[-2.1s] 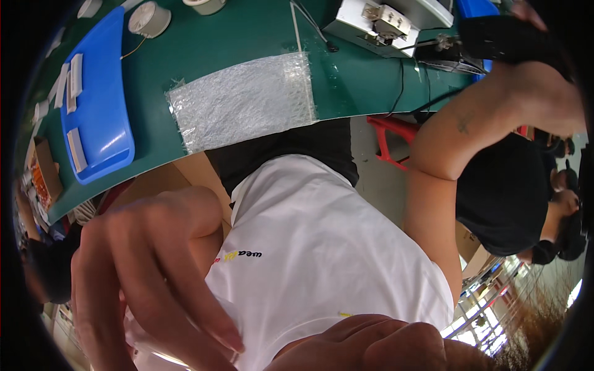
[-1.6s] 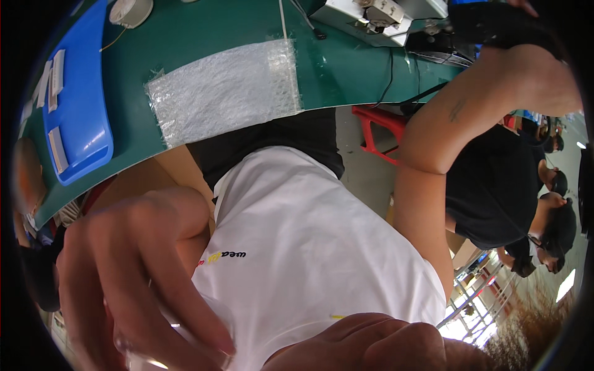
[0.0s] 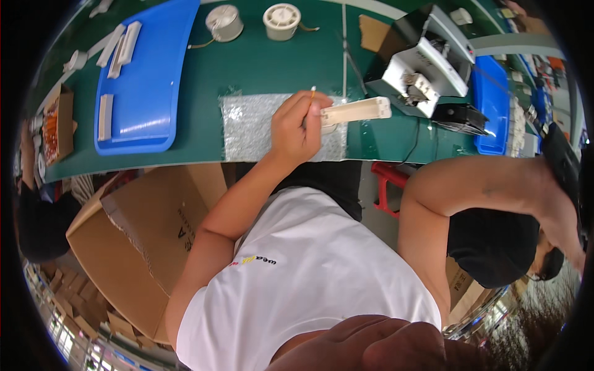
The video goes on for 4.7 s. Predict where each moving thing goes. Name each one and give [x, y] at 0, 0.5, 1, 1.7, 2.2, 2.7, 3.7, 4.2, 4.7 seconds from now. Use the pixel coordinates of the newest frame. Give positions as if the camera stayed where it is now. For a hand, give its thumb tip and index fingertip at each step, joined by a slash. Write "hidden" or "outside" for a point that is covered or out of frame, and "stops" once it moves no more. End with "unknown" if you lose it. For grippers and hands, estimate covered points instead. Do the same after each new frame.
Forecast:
black electric screwdriver: hidden [529, 99] [498, 127] [471, 116] [471, 122] [471, 128] [506, 161] [500, 84] [502, 98]
white mini fan with handle attached: [343, 113] [359, 116] [356, 118] [350, 118] [349, 113] [353, 116] [349, 117] [357, 118] [355, 116]

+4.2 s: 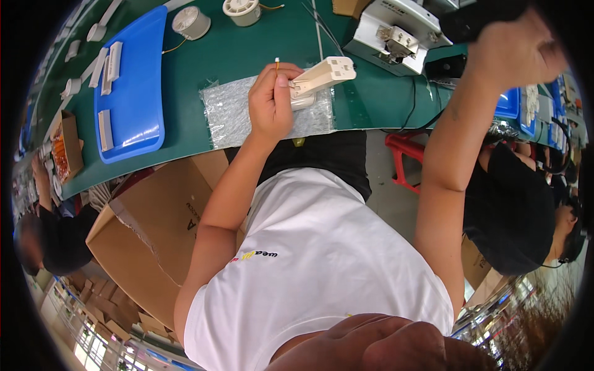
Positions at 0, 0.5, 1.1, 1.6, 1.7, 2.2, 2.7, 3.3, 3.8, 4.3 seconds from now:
black electric screwdriver: [483, 19] [489, 34] [495, 53] [418, 46] [418, 43] [403, 48] [465, 29] [524, 24] hidden hidden
white mini fan with handle attached: [313, 81] [316, 79] [319, 78] [320, 82] [319, 81] [318, 84] [318, 77] outside outside outside
left hand: [284, 73]/[298, 76] [286, 75]/[301, 77] [289, 74]/[303, 76] [295, 77]/[307, 82] [295, 77]/[307, 82] [295, 79]/[308, 83] [292, 77]/[308, 76] outside outside outside

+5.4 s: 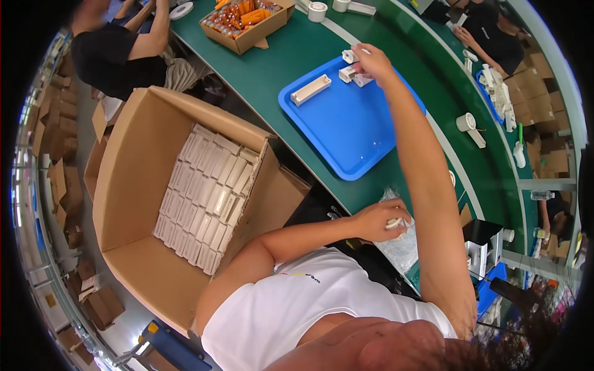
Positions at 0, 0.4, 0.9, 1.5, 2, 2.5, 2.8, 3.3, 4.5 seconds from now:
white plastic fan handle shell: [353, 57] [396, 76] [446, 244] [446, 255] [447, 256] [441, 259] [442, 258] [435, 261] [437, 250]
round white fan head with wire: [395, 224] [401, 217] [424, 245] [417, 260] [425, 251] [422, 247] [422, 248] [419, 248] [423, 252]
left hand: [401, 230]/[408, 222] [399, 224]/[406, 218] [407, 244]/[410, 243] [403, 255]/[403, 254] [408, 259]/[419, 241] [406, 257]/[421, 241] [407, 258]/[420, 241] [405, 253]/[420, 239] [412, 232]/[410, 230]
right hand: [351, 47]/[356, 46] [382, 91]/[400, 77] [431, 248]/[434, 234] [427, 253]/[429, 235] [417, 253]/[439, 243] [411, 255]/[425, 248] [411, 256]/[425, 249] [408, 255]/[423, 249] [467, 279]/[485, 292]

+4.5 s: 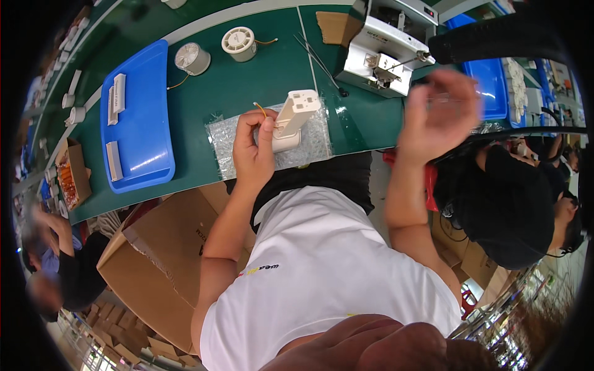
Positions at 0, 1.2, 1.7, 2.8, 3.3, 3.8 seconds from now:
black electric screwdriver: [487, 42] [452, 90] [426, 69] [420, 88] [487, 145] [457, 43]
white plastic fan handle shell: [296, 113] [333, 112] [336, 114] [339, 115] [324, 102] [329, 106]
round white fan head with wire: [285, 137] [310, 128] stops
left hand: [274, 122]/[272, 122] [294, 115]/[292, 115] [298, 114]/[293, 115] [298, 114]/[293, 116] [292, 109]/[289, 111] [296, 112]/[294, 115]

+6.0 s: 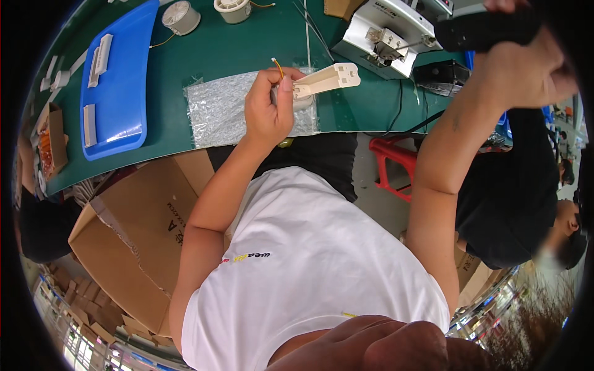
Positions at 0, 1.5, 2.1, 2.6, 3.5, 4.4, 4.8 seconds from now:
black electric screwdriver: [487, 31] [474, 74] [513, 67] [519, 40] stops
white plastic fan handle shell: [326, 81] [275, 79] hidden hidden hidden hidden hidden
round white fan head with wire: [300, 99] [248, 97] hidden hidden hidden hidden hidden
white plastic fan handle shell: [103, 54] [103, 54] [103, 54] [109, 46] [364, 68] [332, 75] [325, 82]
round white fan head with wire: [232, 8] [232, 8] [232, 8] [232, 8] [247, 37] [286, 85] [283, 90]
left hand: [286, 80]/[287, 81] [301, 78]/[299, 79] outside [119, 48]/[107, 45] [266, 38]/[257, 17] [307, 100]/[292, 63] [308, 106]/[292, 71]

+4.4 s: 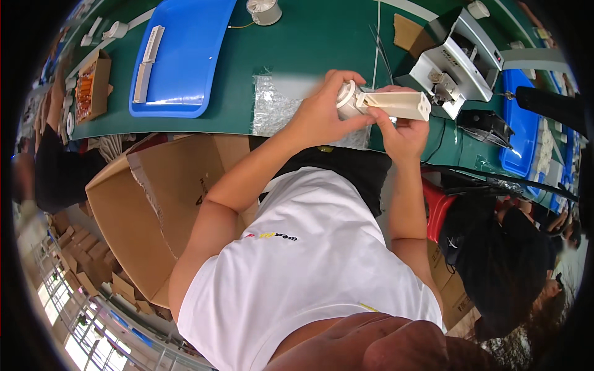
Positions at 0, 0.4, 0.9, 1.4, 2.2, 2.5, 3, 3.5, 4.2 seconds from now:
black electric screwdriver: [552, 107] [552, 107] [552, 107] [552, 107] [552, 107] [559, 116] [506, 77] [517, 114] [495, 85]
white plastic fan handle shell: [394, 104] [389, 108] [385, 113] [375, 110] [362, 95] [377, 95] [386, 101] [382, 98] [388, 103]
round white fan head with wire: [350, 100] [347, 104] [345, 107] [351, 110] [345, 113] [349, 111] [355, 113] [356, 113] [363, 113]
left hand: [365, 118]/[359, 82] [365, 124]/[359, 89] [365, 127]/[357, 93] [363, 126]/[360, 95] [345, 89]/[343, 89] [352, 87]/[348, 90] [356, 90]/[353, 93] [344, 92]/[344, 93] [348, 94]/[347, 95]
right hand: [371, 109]/[385, 94] [364, 116]/[374, 103] [357, 119]/[376, 100] [354, 116]/[370, 98] [428, 112]/[464, 108] unknown

